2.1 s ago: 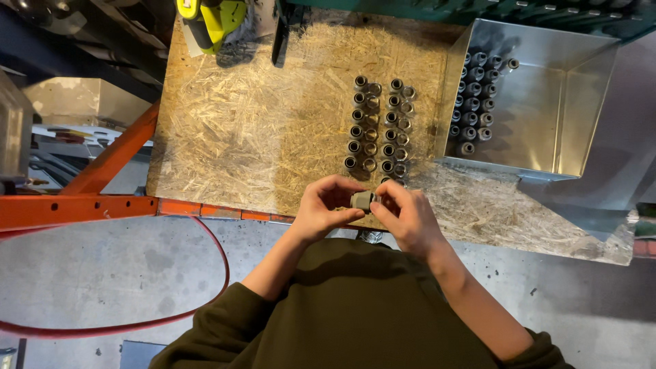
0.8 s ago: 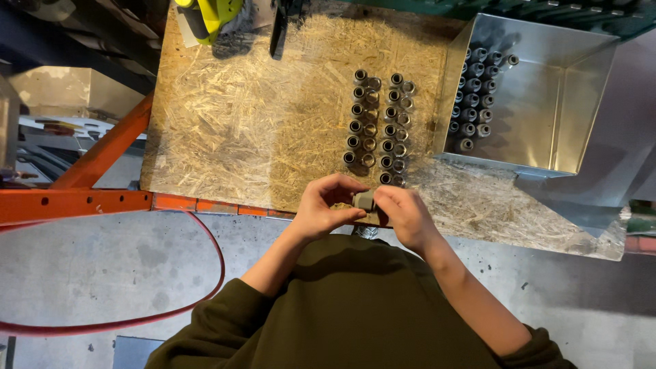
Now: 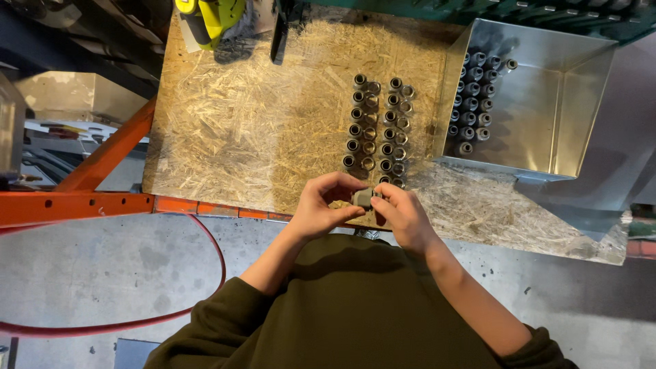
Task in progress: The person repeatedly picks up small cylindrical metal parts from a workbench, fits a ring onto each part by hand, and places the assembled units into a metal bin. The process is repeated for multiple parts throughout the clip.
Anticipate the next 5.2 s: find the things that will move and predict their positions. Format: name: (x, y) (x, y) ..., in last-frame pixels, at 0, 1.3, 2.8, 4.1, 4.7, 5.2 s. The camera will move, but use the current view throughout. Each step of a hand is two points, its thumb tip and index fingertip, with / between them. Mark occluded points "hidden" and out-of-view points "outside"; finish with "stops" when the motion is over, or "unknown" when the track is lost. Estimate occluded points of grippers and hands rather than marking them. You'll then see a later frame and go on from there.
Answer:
grey cylindrical fitting: (362, 198) (473, 131) (504, 78) stops
grey cylindrical fitting: (348, 161) (348, 161) (345, 163) (338, 182) (350, 181) (351, 186)
thin metal ring: (368, 164) (368, 164) (368, 164) (342, 177) (359, 179) (361, 183)
left hand: (367, 212)/(362, 185) (361, 167)/(360, 153) (352, 180)/(350, 164) (335, 174)/(333, 177) (354, 182)/(349, 175) (355, 190)/(350, 175)
right hand: (368, 198)/(371, 208) (454, 143)/(465, 127) (439, 155)/(437, 149) (344, 186)/(347, 183) (357, 181)/(363, 173) (360, 189)/(365, 182)

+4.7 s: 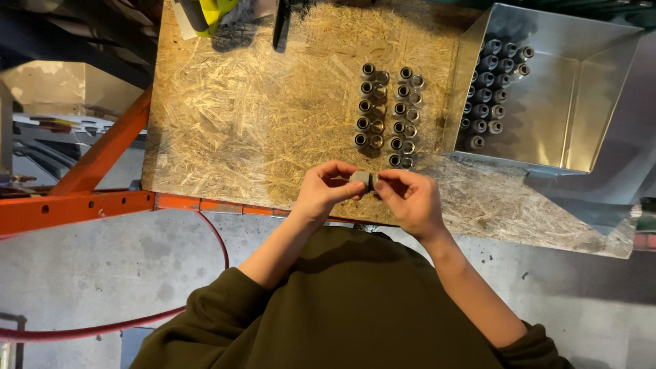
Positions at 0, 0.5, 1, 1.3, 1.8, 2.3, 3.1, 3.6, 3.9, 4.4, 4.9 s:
grey cylindrical fitting: (361, 181) (363, 187) (362, 187) (362, 188) (364, 190) (364, 191) (364, 190) (366, 191) (367, 192) (368, 193) (371, 195)
thin metal ring: (374, 182) (376, 188) (375, 187) (374, 190) (376, 192) (377, 191) (376, 192) (379, 193) (380, 193) (382, 194) (384, 197)
left hand: (366, 184)/(360, 175) (368, 192)/(362, 175) (368, 192)/(361, 174) (369, 196)/(362, 176) (370, 199)/(364, 178) (370, 199)/(365, 178) (369, 197)/(364, 179) (371, 197)/(367, 180) (373, 199)/(368, 181) (375, 202)/(369, 182) (380, 204)/(374, 183)
right hand: (371, 183)/(376, 175) (374, 192)/(379, 185) (376, 195)/(379, 183) (371, 185)/(377, 204) (373, 191)/(378, 193) (372, 201)/(379, 186) (378, 183)/(382, 214) (376, 194)/(380, 189) (387, 185)/(380, 195) (385, 179)/(386, 223) (387, 179)/(385, 226)

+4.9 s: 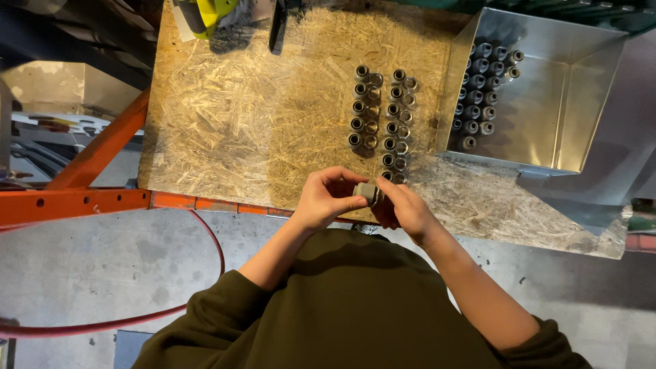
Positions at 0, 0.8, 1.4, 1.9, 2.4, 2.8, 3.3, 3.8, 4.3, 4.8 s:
grey cylindrical fitting: (365, 194) (362, 195) (365, 198) (367, 196) (370, 195) (374, 188) (486, 129) (508, 90) stops
left hand: (374, 202)/(368, 181) (371, 206)/(365, 183) (369, 212)/(363, 185) (370, 210)/(364, 182) (375, 209)/(368, 180) (375, 193)/(363, 177) (362, 170)/(363, 166) (322, 157)/(323, 152) (323, 157)/(324, 154) (329, 161)/(326, 153)
right hand: (380, 177)/(378, 224) (372, 206)/(375, 193) (372, 195)/(377, 209) (379, 194)/(381, 211) (380, 193)/(373, 197) (379, 209)/(375, 172) (460, 149)/(472, 130) (488, 102)/(504, 94) (485, 100)/(502, 92) (506, 117)/(523, 100)

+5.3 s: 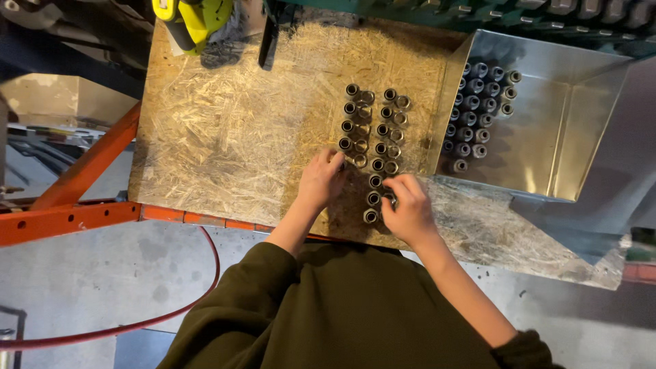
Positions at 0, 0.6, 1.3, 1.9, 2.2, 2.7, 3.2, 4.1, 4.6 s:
grey cylindrical fitting: (339, 159) (305, 194) (326, 189) (342, 203) (345, 204) (345, 208) (347, 209) (351, 215) (352, 214)
thin metal ring: (360, 161) (352, 174) (339, 193) (349, 209) (354, 211) (354, 216) (356, 219) (363, 217) (365, 215)
left hand: (344, 172)/(341, 159) (306, 195)/(298, 184) (315, 187)/(314, 178) (342, 188)/(343, 196) (344, 189)/(345, 197) (345, 193)/(345, 199) (346, 196)/(346, 202) (355, 220)/(352, 199) (354, 215)/(351, 198)
right hand: (386, 199)/(385, 184) (352, 170)/(355, 172) (340, 201)/(342, 196) (354, 217)/(345, 201) (350, 217)/(350, 201) (351, 218)/(351, 205) (357, 220)/(353, 212) (365, 212)/(362, 223) (362, 224)/(364, 212)

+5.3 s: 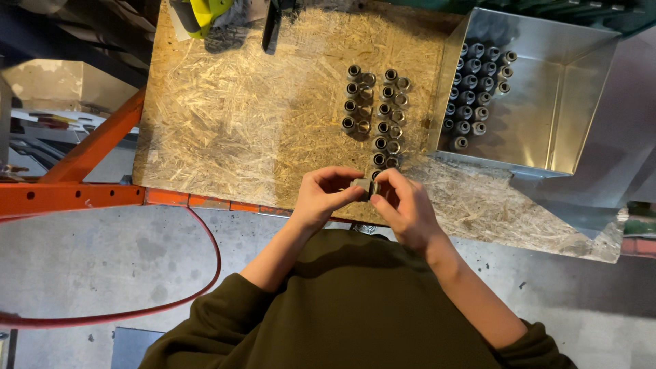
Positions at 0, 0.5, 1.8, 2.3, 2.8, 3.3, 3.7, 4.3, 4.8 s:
right hand: (369, 194)/(374, 190) (379, 183)/(376, 205) (375, 181)/(375, 200) (370, 192)/(373, 185) (373, 181)/(375, 202) (381, 172)/(373, 213) (379, 172)/(375, 214) (372, 189)/(371, 197) (372, 187)/(375, 200)

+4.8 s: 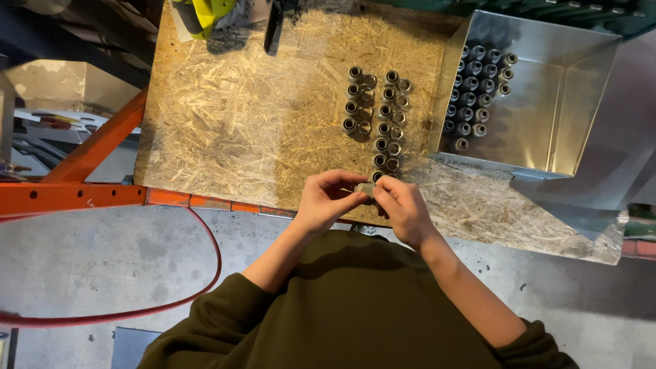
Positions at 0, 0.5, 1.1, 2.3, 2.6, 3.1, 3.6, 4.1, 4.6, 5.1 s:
grey cylindrical fitting: (365, 192) (365, 186) (486, 129) (498, 107) stops
grey cylindrical fitting: (348, 124) (348, 124) (348, 124) (345, 129) (323, 146) (288, 178) (311, 168) (323, 177) (325, 178) (330, 181)
thin metal ring: (364, 127) (364, 127) (364, 127) (364, 127) (356, 134) (342, 147) (323, 164) (329, 174) (337, 176) (342, 181)
left hand: (366, 196)/(363, 179) (367, 188)/(361, 173) (336, 169)/(338, 167) (355, 140)/(337, 126) (336, 151)/(322, 147) (300, 183)/(288, 171) (314, 176)/(308, 159) (324, 170)/(325, 172) (332, 179)/(329, 171) (337, 184)/(333, 174)
right hand: (372, 190)/(376, 203) (369, 196)/(369, 178) (475, 137)/(493, 125) (430, 148)/(432, 138) (364, 156)/(365, 153) (357, 148)/(360, 151) (327, 171)/(330, 171) (329, 183)/(328, 167) (336, 188)/(335, 167) (343, 173)/(345, 197)

